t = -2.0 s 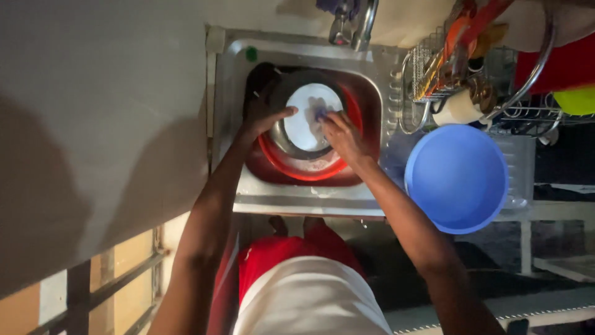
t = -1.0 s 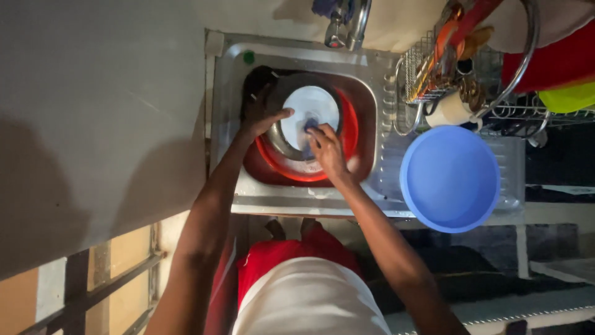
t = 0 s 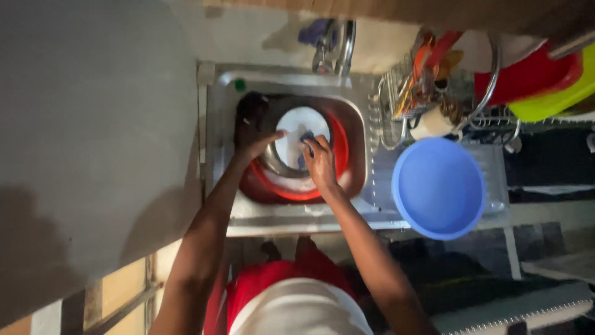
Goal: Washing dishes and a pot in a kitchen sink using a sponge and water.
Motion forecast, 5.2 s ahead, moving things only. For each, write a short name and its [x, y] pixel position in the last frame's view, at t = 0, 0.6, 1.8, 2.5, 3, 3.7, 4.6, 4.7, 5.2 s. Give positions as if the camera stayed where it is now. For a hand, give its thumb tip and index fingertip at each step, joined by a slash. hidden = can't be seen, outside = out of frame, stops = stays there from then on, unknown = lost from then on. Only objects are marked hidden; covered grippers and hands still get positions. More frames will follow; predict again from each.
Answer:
dark metal pot with pale base: [296, 138] [296, 140] [296, 135] [296, 137] [308, 133] [305, 132] [299, 131] stops
blue scrubbing sponge: [307, 140] [307, 145] [302, 132] [321, 126] [340, 146] [333, 144] [319, 116] [320, 115] [317, 152]
left hand: [291, 126]/[261, 105] [290, 132]/[262, 108] [288, 130]/[261, 107] [290, 133]/[268, 113] [302, 124]/[276, 109] [299, 126]/[272, 101] [289, 130]/[267, 103] [289, 129]/[267, 103] [289, 126]/[270, 108]
right hand: [305, 148]/[303, 142] [307, 147]/[307, 145] [308, 138]/[305, 127] [311, 136]/[309, 133] [337, 149]/[338, 145] [336, 145]/[331, 140] [323, 127]/[319, 123] [323, 120]/[319, 117] [321, 152]/[317, 149]

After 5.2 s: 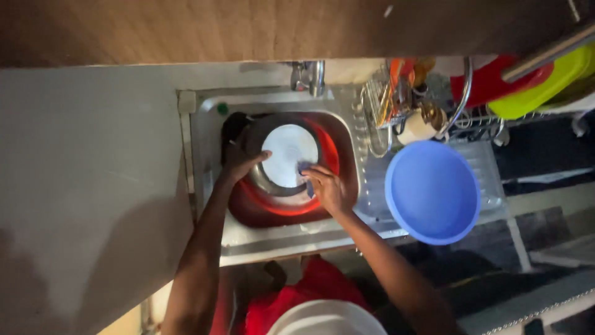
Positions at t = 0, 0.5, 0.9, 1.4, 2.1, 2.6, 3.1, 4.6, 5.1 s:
blue scrubbing sponge: [305, 170] [292, 123] [296, 133] [280, 156] [293, 113] [274, 132] [254, 140] [283, 178] [296, 151]
left hand: [273, 148]/[253, 132] [271, 146]/[247, 130] [272, 148]/[247, 123] [272, 151]/[251, 126] [272, 152]/[250, 124] [273, 152]/[250, 122] [273, 153]/[252, 124] [274, 125]/[255, 122] [270, 130]/[249, 124]
right hand: [308, 170]/[304, 167] [311, 132]/[312, 125] [300, 139]/[296, 140] [292, 138]/[288, 138] [287, 126]/[283, 129] [277, 130]/[277, 125] [270, 123]/[271, 123] [291, 193]/[278, 184] [291, 174]/[286, 172]

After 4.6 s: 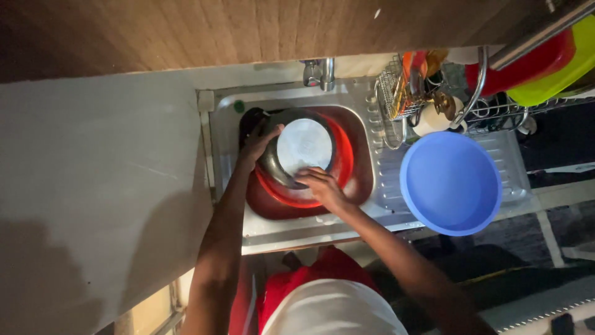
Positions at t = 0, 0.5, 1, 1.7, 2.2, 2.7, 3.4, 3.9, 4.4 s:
dark metal pot with pale base: [297, 148] [297, 151] [302, 148] [287, 158] [283, 160] [286, 159] [289, 153] [288, 149] [289, 148]
blue scrubbing sponge: [301, 175] [313, 149] [295, 151] [309, 140] [317, 134] [271, 137] [340, 169] [327, 157] [323, 152]
left hand: [292, 124]/[274, 122] [289, 128]/[268, 123] [294, 133]/[270, 123] [292, 133]/[264, 126] [280, 136]/[248, 133] [271, 133]/[260, 119] [284, 138]/[259, 120] [280, 151]/[250, 128] [278, 148]/[252, 126]
right hand: [308, 190]/[296, 180] [308, 172]/[304, 170] [297, 157]/[289, 154] [321, 151]/[322, 150] [324, 119]/[319, 120] [256, 138]/[254, 128] [333, 169]/[344, 156] [321, 161]/[321, 156] [326, 155]/[326, 153]

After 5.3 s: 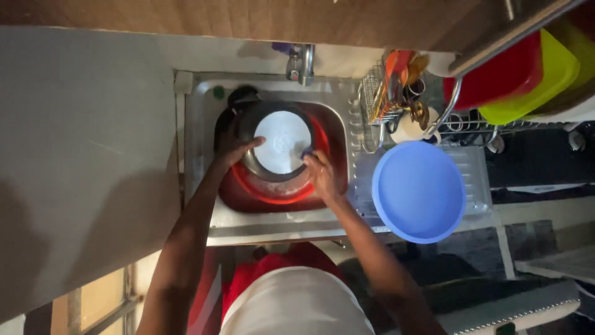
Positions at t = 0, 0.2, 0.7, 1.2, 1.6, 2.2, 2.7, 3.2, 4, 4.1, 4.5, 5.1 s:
blue scrubbing sponge: [307, 154] [311, 145] [310, 141] [290, 147] [284, 152] [277, 128] [306, 110] [312, 139] [309, 139] [299, 121] [298, 129] [280, 109]
left hand: [263, 137]/[239, 110] [266, 139]/[244, 116] [265, 139]/[242, 113] [266, 139]/[243, 109] [264, 136]/[247, 113] [268, 140]/[251, 113] [266, 144]/[250, 119] [264, 139]/[244, 110] stops
right hand: [312, 156]/[315, 147] [307, 157]/[309, 148] [309, 146]/[309, 142] [309, 123]/[315, 120] [301, 144]/[293, 145] [283, 123]/[289, 124] [292, 117]/[291, 115] [306, 139]/[305, 136] [308, 138]/[304, 137] [300, 124]/[298, 123] [301, 131]/[297, 130] [286, 115]/[282, 113]

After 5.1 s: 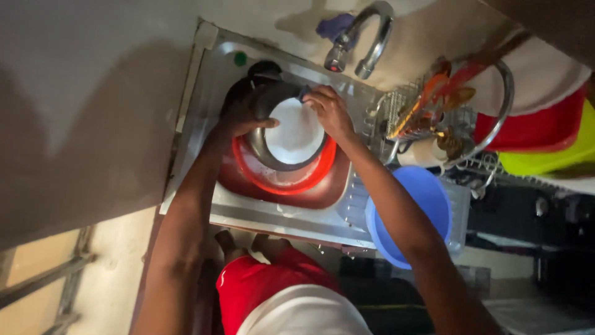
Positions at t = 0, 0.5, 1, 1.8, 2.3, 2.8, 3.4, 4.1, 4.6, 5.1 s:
dark metal pot with pale base: [287, 128] [285, 121] [286, 121] [284, 120] [282, 121] [285, 119] [296, 123] [300, 126] [299, 122] [305, 123]
blue scrubbing sponge: [305, 94] [305, 105] [307, 145] [289, 145] [276, 135] [271, 126] [299, 108] [310, 89] [314, 150] [329, 109]
left hand: [281, 123]/[267, 86] [283, 117]/[267, 78] [286, 97]/[267, 69] [278, 77]/[278, 68] [278, 81]/[272, 71] [275, 88]/[269, 82] [284, 129]/[270, 80] [282, 129]/[273, 86] [290, 120]/[274, 85] [313, 107]/[295, 82]
right hand: [309, 103]/[306, 99] [319, 117]/[310, 113] [306, 148]/[299, 147] [286, 148]/[282, 141] [279, 144]/[276, 134] [271, 138]/[265, 134] [299, 116]/[295, 113] [302, 102]/[301, 104] [305, 160]/[313, 144] [321, 117]/[324, 113]

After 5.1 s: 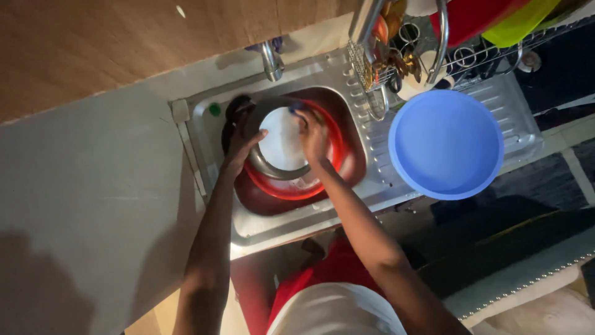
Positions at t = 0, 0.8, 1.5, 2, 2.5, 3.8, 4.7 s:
dark metal pot with pale base: [281, 137] [287, 137] [283, 133] [283, 133] [283, 135] [271, 151] [277, 139]
blue scrubbing sponge: [297, 109] [282, 137] [295, 119] [294, 124] [304, 124] [304, 120] [322, 124]
left hand: [274, 122]/[254, 108] [273, 120]/[257, 110] [277, 119]/[257, 114] [273, 123]/[254, 115] [271, 118]/[252, 108] [260, 134]/[228, 130] [257, 125]/[238, 112]
right hand: [295, 120]/[295, 115] [291, 141]/[286, 139] [291, 137]/[289, 137] [293, 134]/[288, 131] [292, 162]/[282, 153] [306, 107]/[302, 111] [321, 126]/[324, 114]

